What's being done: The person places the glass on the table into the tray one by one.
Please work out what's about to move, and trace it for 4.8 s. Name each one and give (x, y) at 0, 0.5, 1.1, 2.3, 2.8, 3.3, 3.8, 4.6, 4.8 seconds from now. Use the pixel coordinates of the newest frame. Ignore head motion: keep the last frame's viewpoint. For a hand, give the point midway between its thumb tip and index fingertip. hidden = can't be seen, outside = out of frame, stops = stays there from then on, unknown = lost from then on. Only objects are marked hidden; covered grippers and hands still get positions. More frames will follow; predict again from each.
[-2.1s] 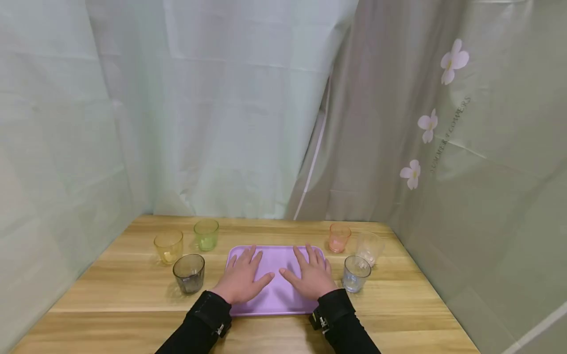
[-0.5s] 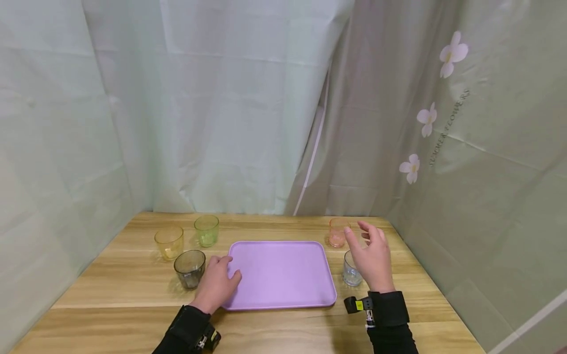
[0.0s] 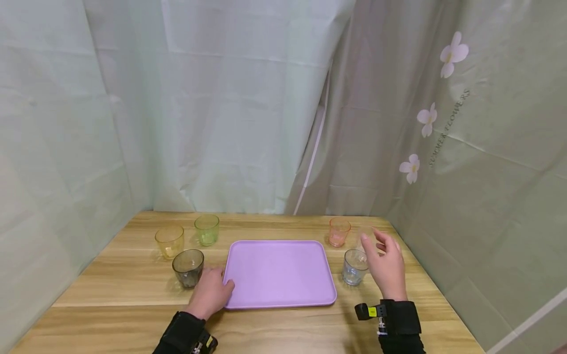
blue-tinted glass cup: (355, 267) (355, 267) (355, 267) (356, 266) (356, 266) (355, 266) (355, 265) (351, 256) (348, 253)
right hand: (360, 234) (359, 248) (349, 262) (344, 266) (345, 267) (344, 266) (344, 266) (341, 256) (339, 253)

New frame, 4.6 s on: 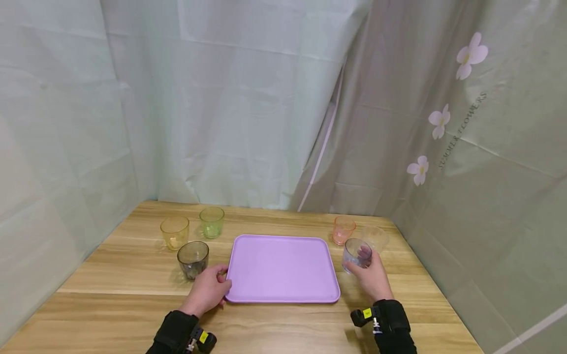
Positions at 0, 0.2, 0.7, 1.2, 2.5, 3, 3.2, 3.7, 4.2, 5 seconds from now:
blue-tinted glass cup: (356, 256) (354, 253) (348, 247) (342, 245) (328, 243) (321, 238) (317, 238) (311, 237) (304, 234) (295, 233)
right hand: (345, 255) (343, 252) (336, 246) (331, 244) (317, 240) (308, 239) (305, 238) (299, 236) (292, 234) (283, 233)

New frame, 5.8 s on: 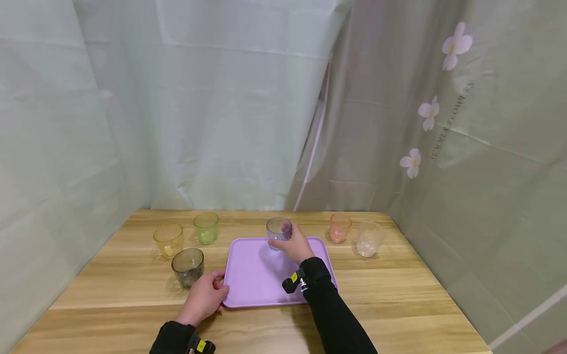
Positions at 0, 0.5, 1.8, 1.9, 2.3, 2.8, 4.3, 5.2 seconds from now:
blue-tinted glass cup: (279, 234) (274, 235) (256, 238) (255, 238) (249, 239) stops
right hand: (267, 234) (261, 235) (244, 239) (242, 239) (237, 239) (234, 240) (247, 234) (260, 231)

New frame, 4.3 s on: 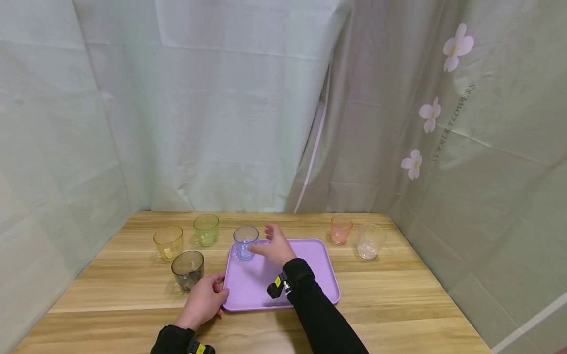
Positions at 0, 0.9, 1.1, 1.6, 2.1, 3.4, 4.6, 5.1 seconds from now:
right hand: (247, 237) (260, 233) (264, 232) (273, 231) (282, 232) (307, 235) (329, 223) (343, 215)

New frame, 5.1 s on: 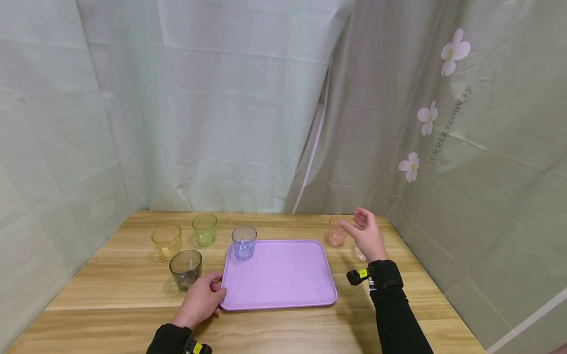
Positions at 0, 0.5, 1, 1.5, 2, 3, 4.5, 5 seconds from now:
clear colorless glass cup: (363, 247) (363, 247) (363, 247) (363, 247) (363, 247) (365, 243) (367, 239) (368, 235)
right hand: (341, 216) (356, 213) (367, 218) (367, 229) (363, 235) (359, 240) (362, 236) (363, 233)

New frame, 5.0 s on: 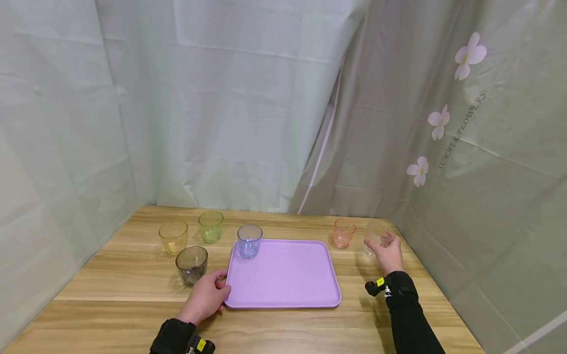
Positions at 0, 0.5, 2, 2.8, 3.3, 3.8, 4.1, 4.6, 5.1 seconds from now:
clear colorless glass cup: (376, 239) (376, 235) (364, 225) (356, 222) (349, 222) (343, 222) (339, 222) (333, 221) (325, 221)
right hand: (369, 236) (368, 233) (355, 222) (346, 220) (339, 219) (333, 219) (329, 220) (323, 220) (315, 221)

